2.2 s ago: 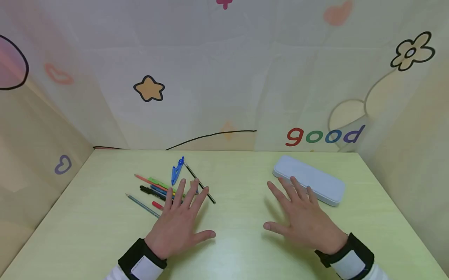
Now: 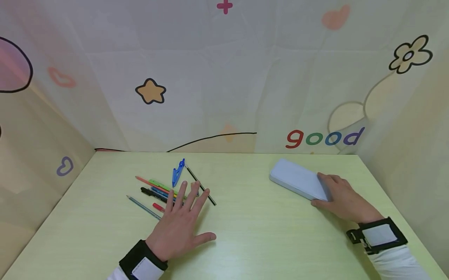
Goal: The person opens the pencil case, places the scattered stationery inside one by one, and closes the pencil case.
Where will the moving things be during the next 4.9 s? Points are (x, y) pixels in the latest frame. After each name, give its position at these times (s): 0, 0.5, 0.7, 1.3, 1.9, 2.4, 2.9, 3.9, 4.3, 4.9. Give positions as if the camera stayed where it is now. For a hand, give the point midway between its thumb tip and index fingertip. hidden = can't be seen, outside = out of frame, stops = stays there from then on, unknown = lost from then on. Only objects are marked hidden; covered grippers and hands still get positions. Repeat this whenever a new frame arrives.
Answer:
light blue pencil case: (304, 183) (294, 186) (289, 188) (278, 195) (266, 202) (263, 206) stops
right hand: (312, 185) (302, 188) (298, 190) (288, 195) (279, 201) (274, 205) (269, 205) (269, 204) (269, 204) (275, 203)

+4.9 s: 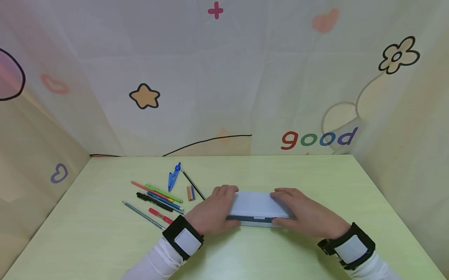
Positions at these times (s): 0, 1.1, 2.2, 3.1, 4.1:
light blue pencil case: (260, 208) (259, 208) (257, 201) stops
left hand: (241, 202) (225, 208) (229, 219) stops
right hand: (271, 205) (278, 198) (288, 173) (285, 170) (286, 187)

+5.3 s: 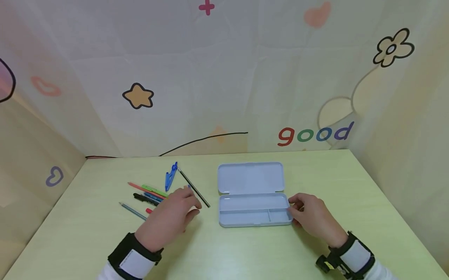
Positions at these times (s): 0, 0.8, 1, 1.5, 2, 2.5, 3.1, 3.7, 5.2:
teal pencil with eraser tip: (141, 217) (141, 217) (141, 217) (143, 218) (143, 218) (144, 220) (153, 215) (164, 208) (198, 195)
left hand: (203, 208) (148, 212) (148, 213) (149, 214) (150, 214) (149, 214) (157, 211) (164, 206) (196, 195)

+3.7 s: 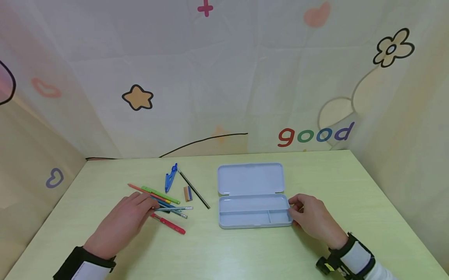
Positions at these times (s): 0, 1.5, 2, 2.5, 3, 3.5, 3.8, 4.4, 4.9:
teal pencil with eraser tip: (163, 209) (198, 196) (212, 193) (226, 192) (238, 191) (246, 193) (248, 194) (251, 200) (252, 201)
left hand: (164, 208) (196, 196) (210, 192) (220, 192) (234, 189) (244, 190) (246, 191) (248, 195) (249, 196)

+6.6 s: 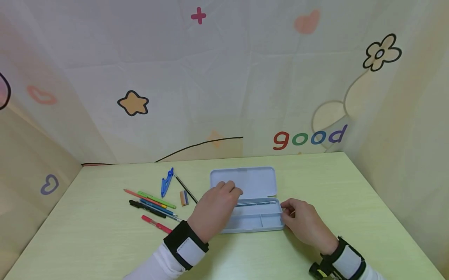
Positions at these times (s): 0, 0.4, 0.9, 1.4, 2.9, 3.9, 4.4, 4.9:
red pen: (161, 226) (161, 226) (161, 226) (161, 226) (162, 227) (169, 223) (175, 218) (181, 213)
left hand: (239, 196) (225, 197) (206, 198) (185, 205) (164, 222) (169, 219) (175, 215) (180, 212)

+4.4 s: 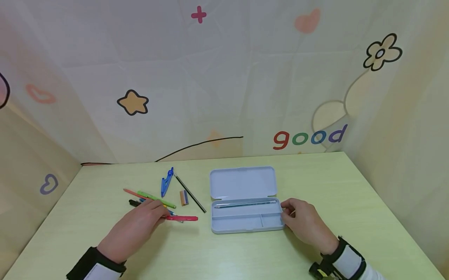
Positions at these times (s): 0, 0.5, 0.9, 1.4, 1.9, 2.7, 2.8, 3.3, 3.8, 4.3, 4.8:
red pen: (175, 218) (181, 213) (187, 208) (195, 204) (204, 199) (222, 196) (224, 196) (234, 197) (244, 198) (249, 199) (254, 200)
left hand: (175, 215) (180, 212) (185, 208) (192, 204) (200, 201) (215, 197) (217, 197) (225, 197) (234, 197) (241, 197) (245, 199)

